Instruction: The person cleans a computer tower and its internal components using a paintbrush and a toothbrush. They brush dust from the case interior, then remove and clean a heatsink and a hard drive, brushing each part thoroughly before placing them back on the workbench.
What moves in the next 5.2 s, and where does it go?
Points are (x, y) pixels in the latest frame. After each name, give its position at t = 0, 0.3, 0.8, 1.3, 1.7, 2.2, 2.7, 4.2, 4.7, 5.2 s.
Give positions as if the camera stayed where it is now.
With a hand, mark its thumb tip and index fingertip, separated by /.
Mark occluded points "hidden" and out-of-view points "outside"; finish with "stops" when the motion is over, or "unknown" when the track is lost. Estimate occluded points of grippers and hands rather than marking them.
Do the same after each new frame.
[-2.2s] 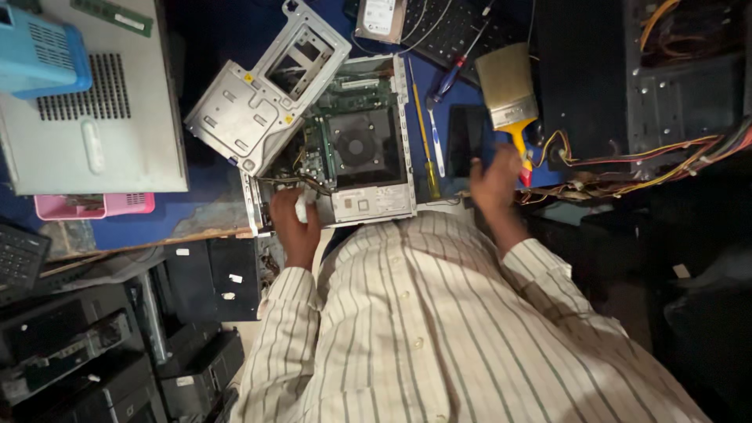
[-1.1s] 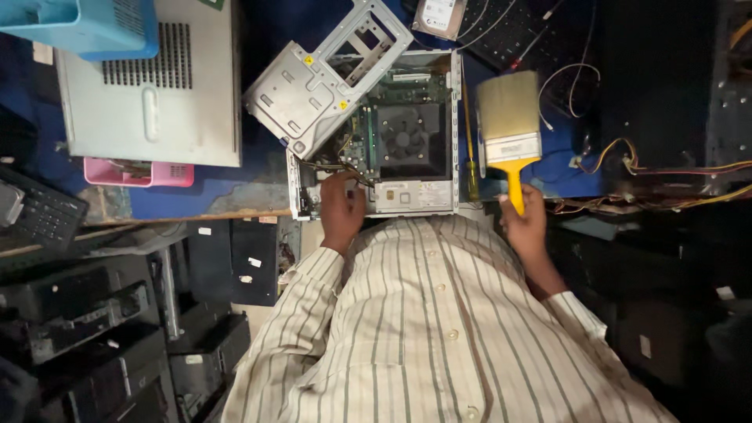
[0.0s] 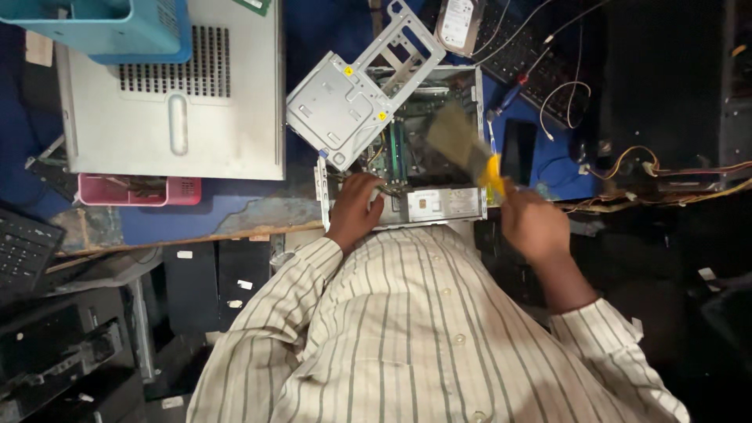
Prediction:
yellow-handled paintbrush: (477, 160) (480, 149) (457, 184) (424, 205) (509, 143) (442, 157) (461, 214) (461, 161) (486, 185) (493, 209)
left hand: (381, 198)/(383, 181) (381, 198)/(382, 183) (374, 155)/(391, 140) (368, 114)/(378, 84) (363, 145)/(388, 135) (435, 190)/(435, 174) (434, 225)/(438, 203) (444, 194)/(437, 174) (462, 214)/(477, 169) (465, 229)/(483, 196)
right hand: (503, 211)/(501, 184) (505, 194)/(505, 178) (504, 227)/(497, 208) (471, 253)/(473, 226) (519, 201)/(525, 186) (472, 212)/(494, 188) (492, 197)/(464, 190) (529, 132)/(564, 115) (512, 188)/(497, 142) (517, 161)/(485, 142)

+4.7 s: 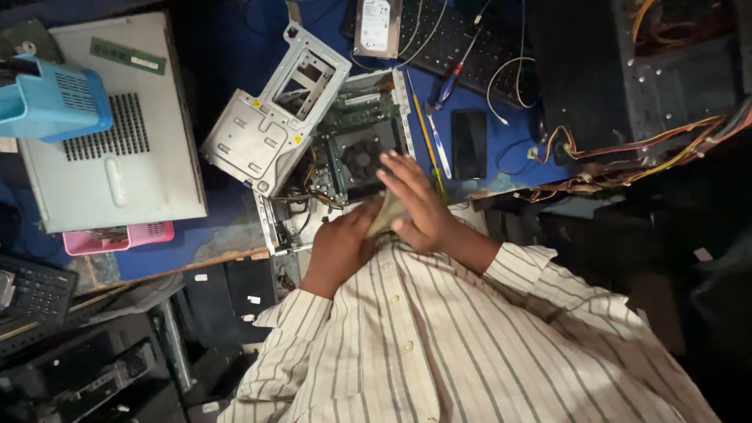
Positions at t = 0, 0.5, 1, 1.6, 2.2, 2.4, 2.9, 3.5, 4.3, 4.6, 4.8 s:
yellow-handled paintbrush: (385, 214) (395, 238) (311, 197) (389, 249) (284, 201) (275, 209) (296, 216) (298, 214) (339, 248) (389, 155) (330, 240)
left hand: (376, 242)/(381, 196) (381, 257)/(390, 223) (312, 224)/(299, 200) (363, 258)/(391, 235) (296, 222)/(281, 216) (277, 217)/(263, 209) (303, 227)/(291, 217) (298, 221)/(290, 213) (220, 208)/(276, 171) (241, 203)/(267, 161) (250, 195)/(249, 160)
right hand: (394, 223)/(382, 173) (399, 192)/(377, 172) (400, 251)/(391, 239) (414, 190)/(392, 157) (380, 239)/(370, 213) (380, 235)/(377, 216) (456, 176)/(469, 153) (463, 180)/(485, 156) (372, 261)/(375, 231) (400, 191)/(419, 167) (362, 257)/(372, 229)

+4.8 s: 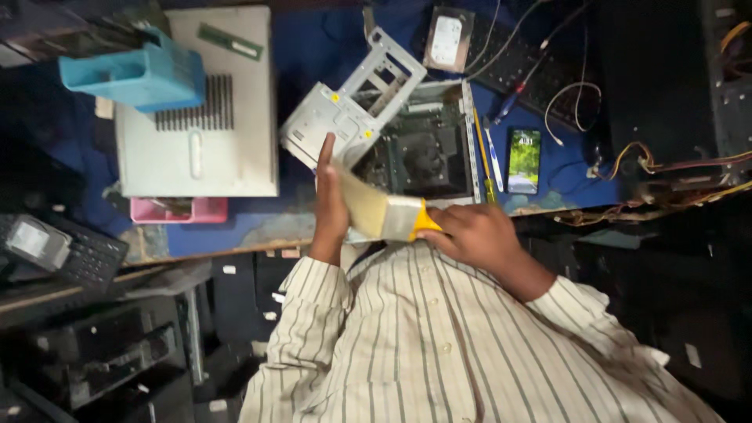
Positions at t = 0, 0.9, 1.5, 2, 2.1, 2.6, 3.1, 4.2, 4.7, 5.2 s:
yellow-handled paintbrush: (397, 217) (370, 249) (359, 254) (364, 231) (344, 248) (344, 252) (348, 265) (337, 297) (332, 281) (300, 272)
left hand: (334, 166)/(332, 137) (297, 192)/(304, 170) (233, 211)/(295, 184) (294, 256)/(337, 193) (311, 264)/(343, 194) (292, 230)/(294, 212) (309, 252)/(293, 256) (337, 298)/(327, 280) (334, 287)/(326, 272) (307, 264)/(298, 265)
right hand: (427, 236)/(438, 211) (386, 273)/(400, 256) (378, 274)/(387, 258) (385, 249)/(382, 265) (377, 255)/(376, 269) (375, 263)/(373, 265) (379, 269)/(378, 266) (324, 331)/(320, 300) (324, 329)/(317, 287) (333, 311)/(335, 240)

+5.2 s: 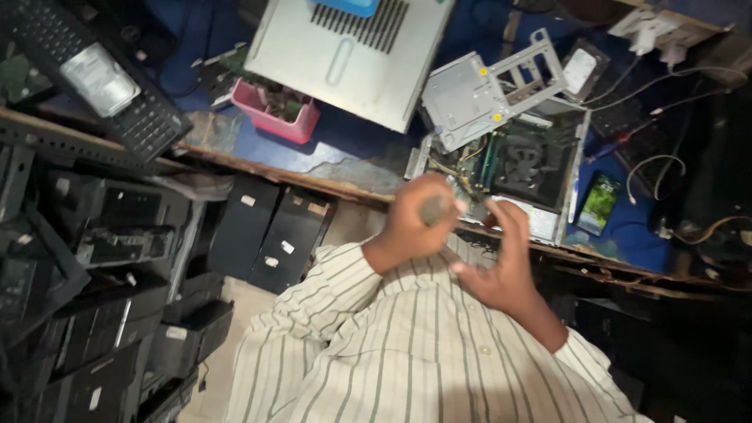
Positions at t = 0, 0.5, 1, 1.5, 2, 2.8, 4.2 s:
yellow-handled paintbrush: (447, 213) (461, 223) (555, 216) (573, 209) (590, 198) (639, 193) (658, 192)
finned metal heatsink: (722, 70) (722, 70) (722, 70) (722, 70) (722, 70) (722, 70) (744, 49)
left hand: (459, 208)/(448, 205) (434, 178)/(435, 159) (396, 165)/(396, 160) (436, 179)/(432, 167) (449, 173)/(442, 166) (454, 176)/(446, 169) (454, 180)/(447, 168)
right hand: (445, 265)/(486, 198) (466, 249)/(475, 228) (532, 241)/(532, 244) (564, 237)/(572, 234) (578, 227)/(577, 232) (622, 219)/(633, 217) outside

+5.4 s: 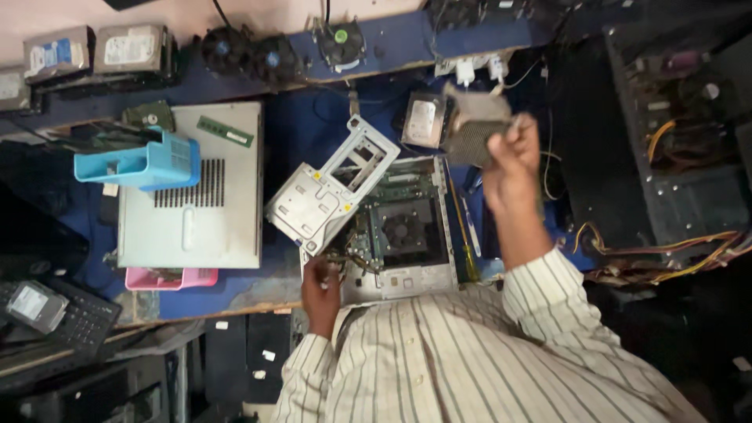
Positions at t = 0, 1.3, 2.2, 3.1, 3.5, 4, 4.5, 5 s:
white and blue toothbrush: (470, 226) (470, 226) (473, 191) (402, 215) (375, 241) (385, 230) (353, 246) (363, 259)
finned metal heatsink: (476, 127) (393, 245) (369, 246) (325, 212) (324, 210) (326, 214) (328, 219) (325, 225)
left hand: (335, 268)/(324, 257) (394, 268)/(384, 272) (363, 264)/(362, 256) (322, 237)/(311, 227) (315, 231)/(306, 225) (314, 233)/(305, 225) (316, 241)/(309, 233) (319, 247)/(307, 242)
right hand: (493, 143)/(514, 129) (414, 260)/(426, 238) (476, 211)/(487, 205) (404, 238)/(407, 229) (383, 253)/(386, 245) (390, 250)/(391, 240) (361, 261)/(364, 251) (369, 271)/(372, 267)

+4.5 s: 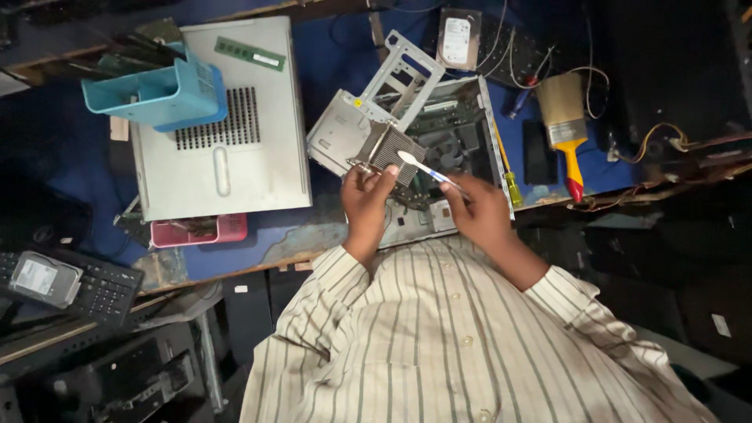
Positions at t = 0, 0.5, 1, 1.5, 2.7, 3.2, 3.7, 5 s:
white and blue toothbrush: (432, 173) (443, 186) (430, 181) (421, 177) (426, 182) (457, 171) (449, 168) (443, 165)
finned metal heatsink: (391, 154) (387, 162) (385, 157) (383, 153) (388, 157) (391, 161) (420, 170) (411, 191)
left hand: (390, 174)/(379, 167) (392, 180)/(377, 177) (392, 172)/(374, 173) (386, 174)/(372, 174) (391, 176)/(376, 175) (390, 176)/(377, 178) (410, 179)/(395, 180) (357, 181)/(412, 158)
right hand: (444, 186)/(445, 176) (453, 196)/(454, 193) (441, 191)/(441, 188) (440, 189)/(441, 187) (444, 189)/(447, 185) (468, 183)/(473, 189) (430, 210)/(450, 168) (448, 189)/(437, 199)

